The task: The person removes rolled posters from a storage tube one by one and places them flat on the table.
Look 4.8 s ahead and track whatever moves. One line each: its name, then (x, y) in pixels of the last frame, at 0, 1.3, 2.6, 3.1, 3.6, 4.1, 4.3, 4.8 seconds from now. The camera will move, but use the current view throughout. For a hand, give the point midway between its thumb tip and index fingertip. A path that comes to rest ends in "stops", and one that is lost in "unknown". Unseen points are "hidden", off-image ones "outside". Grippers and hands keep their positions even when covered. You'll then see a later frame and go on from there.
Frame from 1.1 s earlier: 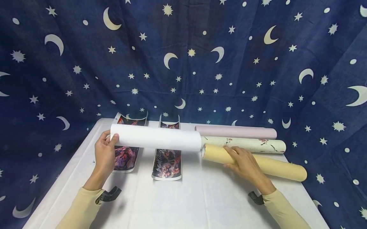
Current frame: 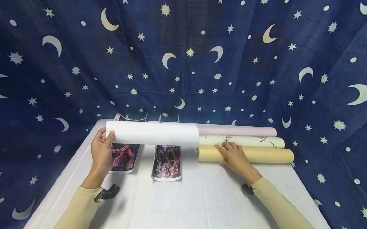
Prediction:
glossy purple team photo poster with white back: (153, 134) (151, 135) (182, 125) (194, 141) (196, 144) (200, 135) (204, 132) (205, 129)
yellow paper roll: (246, 155) (240, 142) stops
cream floral paper roll: (241, 141) (237, 131) stops
pink paper roll: (235, 130) (233, 122) stops
left hand: (112, 129) (110, 130) (166, 146) (191, 170) (200, 180) (198, 177) (200, 178) (196, 170)
right hand: (218, 155) (215, 141) (211, 140) (213, 132) (213, 134) (218, 131) stops

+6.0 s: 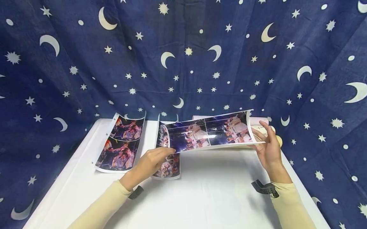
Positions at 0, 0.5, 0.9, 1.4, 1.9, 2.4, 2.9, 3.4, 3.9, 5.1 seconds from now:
glossy purple team photo poster with white back: (208, 132) (207, 150) (204, 148) (198, 144) (194, 139) (190, 137) (186, 140) (190, 147) (188, 153) (189, 151)
left hand: (170, 154) (166, 153) (163, 150) (158, 135) (157, 134) (172, 143) (160, 140) (164, 139) (166, 142) (165, 148)
right hand: (265, 125) (246, 140) (245, 140) (242, 139) (240, 138) (237, 140) (228, 147) (222, 147) (212, 152) (217, 152)

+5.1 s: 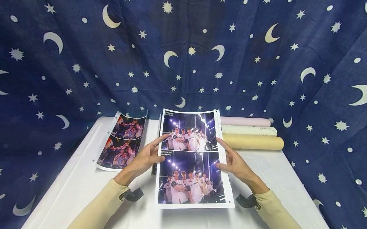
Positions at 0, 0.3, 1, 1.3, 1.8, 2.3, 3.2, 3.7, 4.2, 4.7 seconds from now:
glossy purple team photo poster with white back: (191, 151) (191, 151) (182, 134) (178, 129) (185, 128) (192, 139) (208, 157) (219, 165) (228, 163) (233, 168)
left hand: (167, 147) (167, 148) (160, 139) (158, 136) (160, 135) (145, 128) (169, 146) (180, 152) (192, 159) (201, 170)
right hand: (218, 152) (220, 153) (228, 147) (222, 149) (216, 151) (231, 152) (248, 151) (258, 157) (267, 160) (269, 167)

